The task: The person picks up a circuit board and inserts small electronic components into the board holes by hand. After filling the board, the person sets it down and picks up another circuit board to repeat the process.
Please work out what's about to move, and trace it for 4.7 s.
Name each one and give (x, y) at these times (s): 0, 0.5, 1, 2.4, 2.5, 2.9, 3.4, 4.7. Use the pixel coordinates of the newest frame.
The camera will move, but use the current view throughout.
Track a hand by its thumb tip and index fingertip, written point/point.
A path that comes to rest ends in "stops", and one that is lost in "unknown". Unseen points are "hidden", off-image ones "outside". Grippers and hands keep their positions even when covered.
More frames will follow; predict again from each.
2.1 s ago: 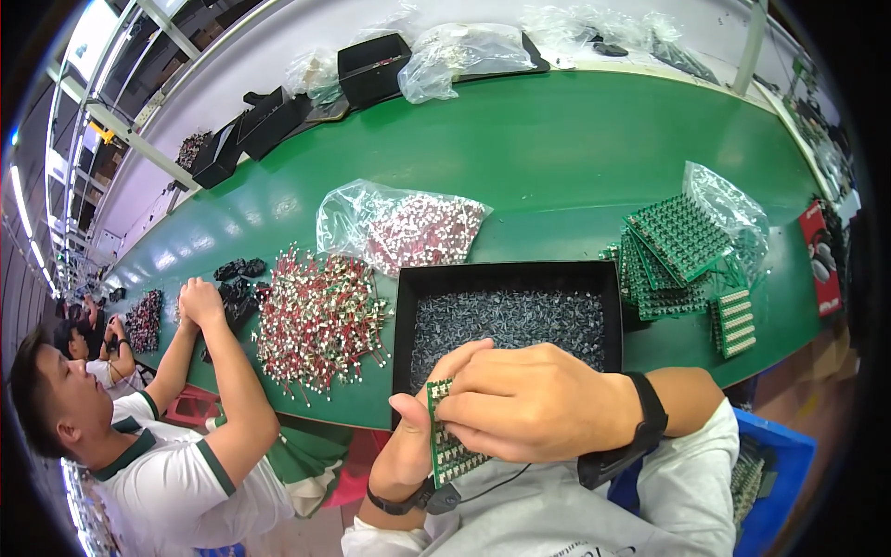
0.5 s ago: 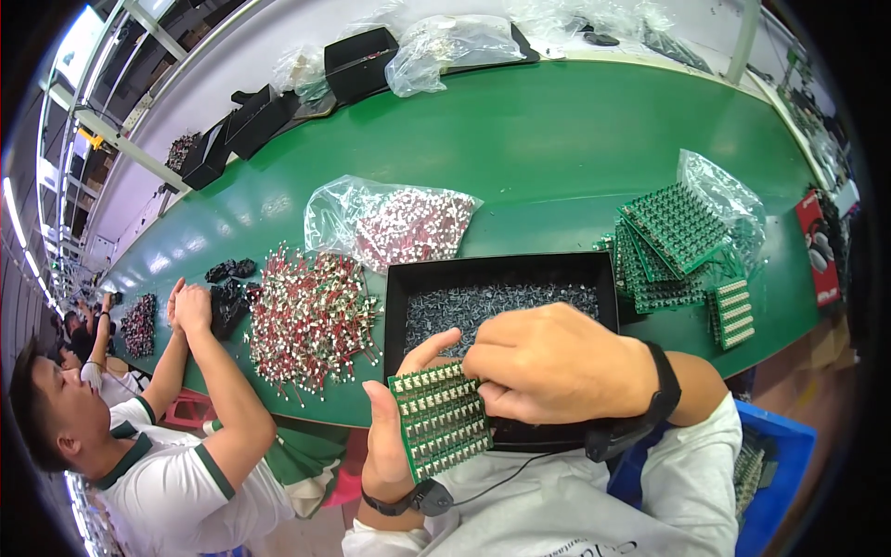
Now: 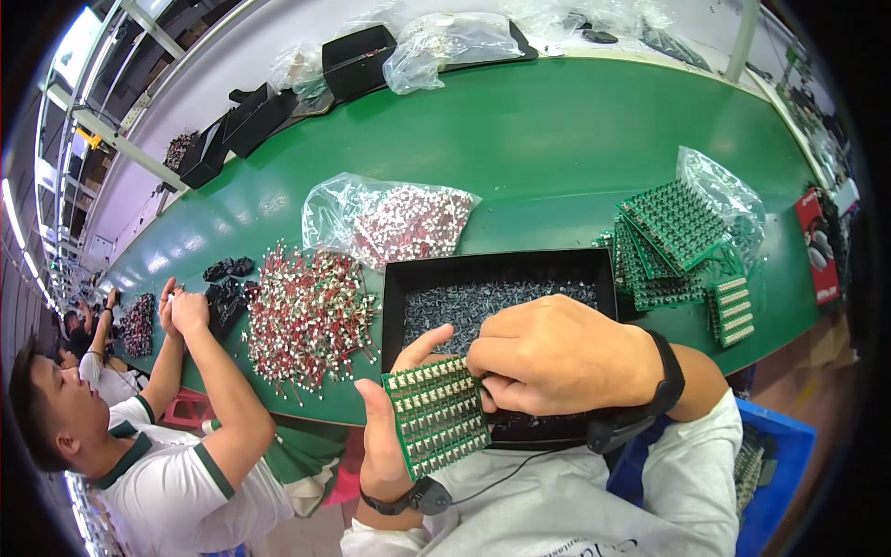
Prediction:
left hand: (344, 377)/(441, 329) (339, 377)/(431, 324) (343, 381)/(435, 327) (345, 381)/(436, 327) (347, 381)/(438, 327) (347, 382)/(436, 327) (355, 380)/(439, 326) (374, 390)/(446, 326)
right hand: (491, 388)/(496, 372) (481, 407)/(488, 392) (470, 419)/(471, 403) (476, 404)/(474, 393) (473, 416)/(469, 402) (473, 412)/(462, 397) (470, 409)/(470, 394) (460, 436)/(453, 426)

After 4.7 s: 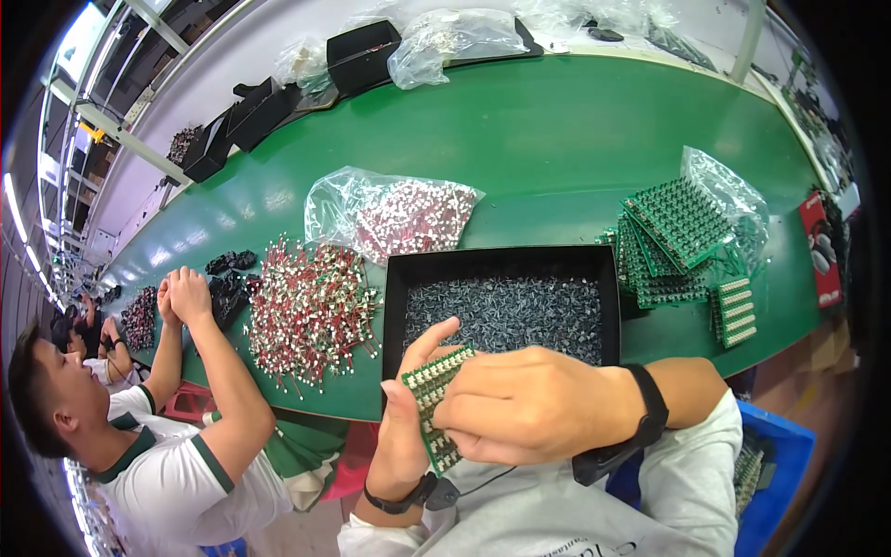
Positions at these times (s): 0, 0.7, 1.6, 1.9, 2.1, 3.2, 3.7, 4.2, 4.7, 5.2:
left hand: (373, 386)/(447, 322) (393, 379)/(450, 326) (379, 372)/(451, 330) unknown
right hand: (459, 433)/(452, 423) (463, 454)/(462, 438) (468, 445)/(467, 429) (463, 444)/(463, 432) (469, 442)/(467, 426) (472, 440)/(476, 424) (474, 430)/(488, 410) (467, 438)/(482, 422) (486, 422)/(490, 406) (482, 423)/(495, 406)

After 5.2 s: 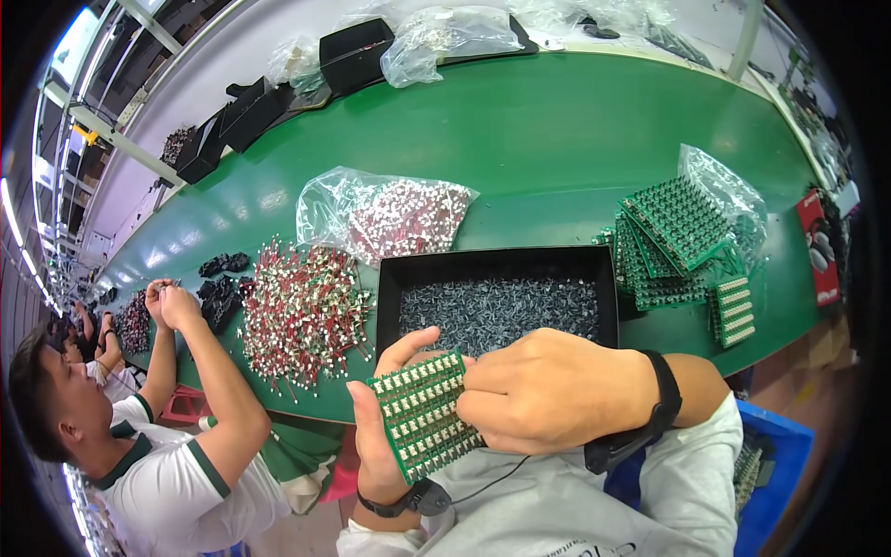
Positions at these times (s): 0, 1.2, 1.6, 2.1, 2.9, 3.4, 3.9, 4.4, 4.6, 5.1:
green circuit board with white connectors: (426, 416) (428, 392) (425, 399) (418, 406) (416, 407) (401, 422) (402, 425) (416, 427) (409, 415) (414, 425)
left hand: (341, 380)/(428, 330) (465, 436)/(401, 315) (441, 420)/(386, 323) (425, 428)/(376, 330) (418, 435)/(365, 331) (400, 451)/(340, 350) (406, 454)/(340, 353) (421, 482)/(359, 350) (375, 504)/(365, 337) (385, 534)/(352, 351)
right hand: (479, 428)/(492, 411) (465, 431)/(477, 416) (468, 432)/(474, 416) (473, 439)/(474, 421) (460, 462)/(458, 442) (468, 457)/(470, 441) (468, 464)/(466, 446) (483, 459)/(486, 440) (485, 434)/(481, 425) (457, 477)/(445, 462)

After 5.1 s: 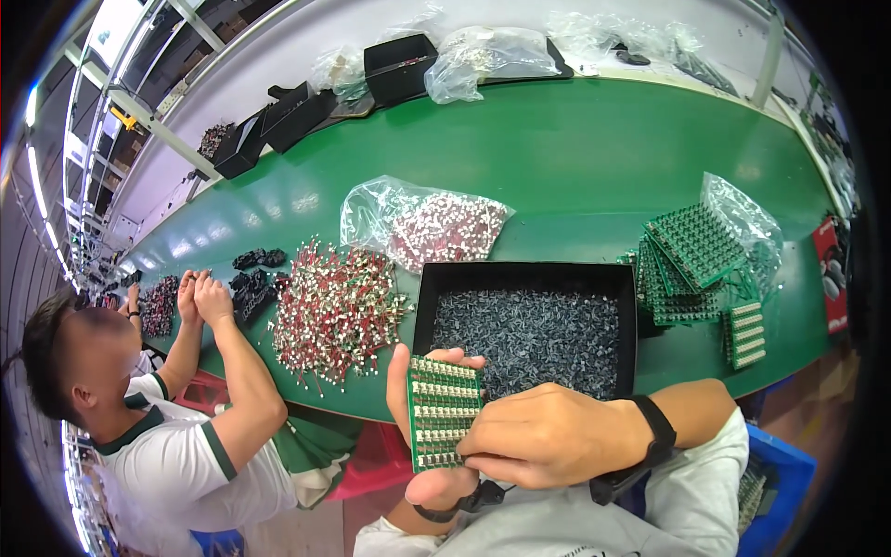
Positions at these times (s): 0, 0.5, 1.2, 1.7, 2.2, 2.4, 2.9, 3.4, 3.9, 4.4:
green circuit board with white connectors: (447, 414) (444, 415) (456, 410) (455, 406) (463, 410) (456, 415) (458, 412) (468, 407) (424, 450) (393, 484)
left hand: (410, 515)/(391, 345) (403, 517)/(387, 350) (441, 497)/(404, 341) (428, 493)/(405, 341) (455, 502)/(409, 341) (443, 513)/(400, 345) (434, 515)/(403, 343) (481, 483)/(423, 343) (332, 524)/(376, 380) (314, 514)/(378, 434)
right hand: (480, 468)/(471, 452) (490, 447)/(489, 431) (484, 462)/(480, 446) (490, 431)/(484, 419) (474, 464)/(467, 447) (478, 469)/(476, 454) (492, 436)/(489, 425) (478, 467)/(476, 455) (535, 350)/(548, 335) (600, 428)/(599, 411)

